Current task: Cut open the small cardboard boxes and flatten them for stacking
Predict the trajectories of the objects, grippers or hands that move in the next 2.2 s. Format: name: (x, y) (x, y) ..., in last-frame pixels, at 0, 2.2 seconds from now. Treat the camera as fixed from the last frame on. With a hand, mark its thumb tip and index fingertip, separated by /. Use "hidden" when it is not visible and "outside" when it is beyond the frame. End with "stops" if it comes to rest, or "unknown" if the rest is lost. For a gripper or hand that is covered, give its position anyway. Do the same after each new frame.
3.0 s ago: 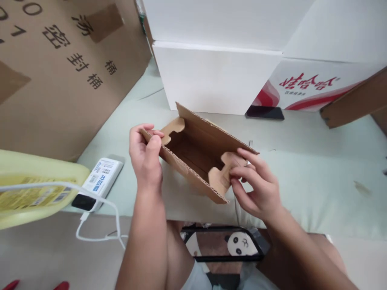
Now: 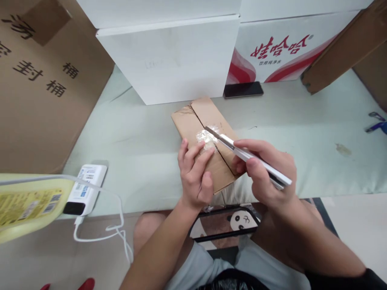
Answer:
small taped cardboard box: (204, 143) (188, 116)
silver utility knife: (251, 159) (232, 135)
left hand: (208, 173)/(218, 149) (172, 143)/(171, 136)
right hand: (246, 160)/(234, 148) (233, 149)/(228, 142)

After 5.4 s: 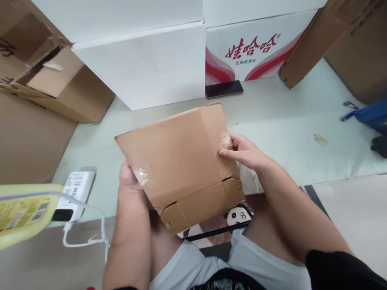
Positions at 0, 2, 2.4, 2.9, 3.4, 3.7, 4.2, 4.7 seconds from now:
small taped cardboard box: (184, 165) (321, 66) stops
small taped cardboard box: (70, 87) (70, 87) (70, 87) (77, 91) (145, 165) (161, 174) (178, 150) (186, 153)
right hand: (217, 151)/(212, 132) (289, 109)/(288, 108) (185, 125)/(181, 119) (35, 111)/(41, 120) (158, 225)/(130, 225) (170, 254)/(160, 246) (180, 195)/(169, 182) (195, 166)/(181, 154)

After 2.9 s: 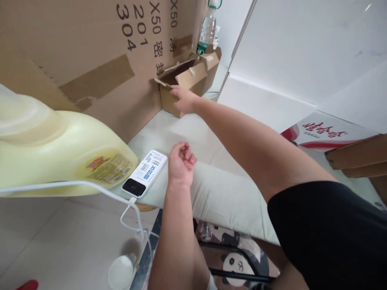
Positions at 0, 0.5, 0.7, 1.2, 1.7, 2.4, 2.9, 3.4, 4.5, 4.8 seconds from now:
small taped cardboard box: (183, 87) (229, 174) (238, 188) (250, 173) (254, 178) (220, 167) (264, 145) (261, 158) stops
silver utility knife: (277, 175) (277, 175) (277, 175) (277, 175) (277, 175) (277, 175) (277, 175) (277, 175) (380, 180) (382, 190)
left hand: (184, 143)/(184, 148) (201, 143)/(196, 142) (256, 167)/(246, 133) (249, 153)/(243, 127) (259, 158)/(250, 135) (241, 148)/(240, 141) unknown
right hand: (177, 93)/(170, 99) (292, 241)/(268, 229) (299, 275)/(276, 261) (280, 219)/(274, 203) (319, 203)/(300, 186) (297, 194)/(276, 180) (319, 206)/(307, 180) (316, 201)/(292, 180) (357, 192)/(356, 173) (375, 213)/(351, 188)

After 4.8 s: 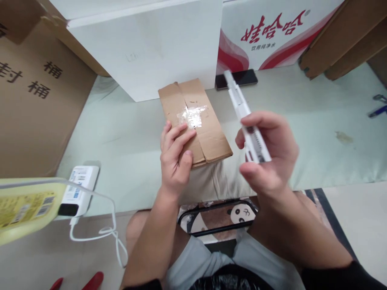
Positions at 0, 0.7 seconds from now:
silver utility knife: (248, 121) (216, 139)
right hand: (238, 165)/(237, 129) (217, 149)/(204, 135)

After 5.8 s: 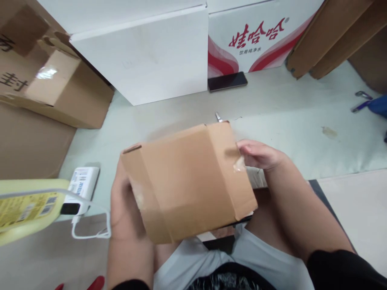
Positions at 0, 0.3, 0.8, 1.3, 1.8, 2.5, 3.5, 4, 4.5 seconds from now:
small taped cardboard box: (187, 184) (188, 171) (188, 159) (207, 161) (176, 124) (385, 106) outside outside hidden

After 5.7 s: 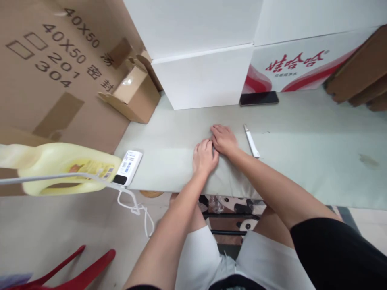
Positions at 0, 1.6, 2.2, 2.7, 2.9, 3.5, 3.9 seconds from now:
small taped cardboard box: (133, 95) hidden (175, 137) (179, 140) (175, 141) (194, 150) (211, 158)
right hand: (213, 135)/(209, 128) (214, 137)/(210, 131) (215, 136)/(213, 131) (215, 136)/(213, 132) (215, 136)/(213, 132) (222, 135)/(217, 127) (221, 210)/(211, 185)

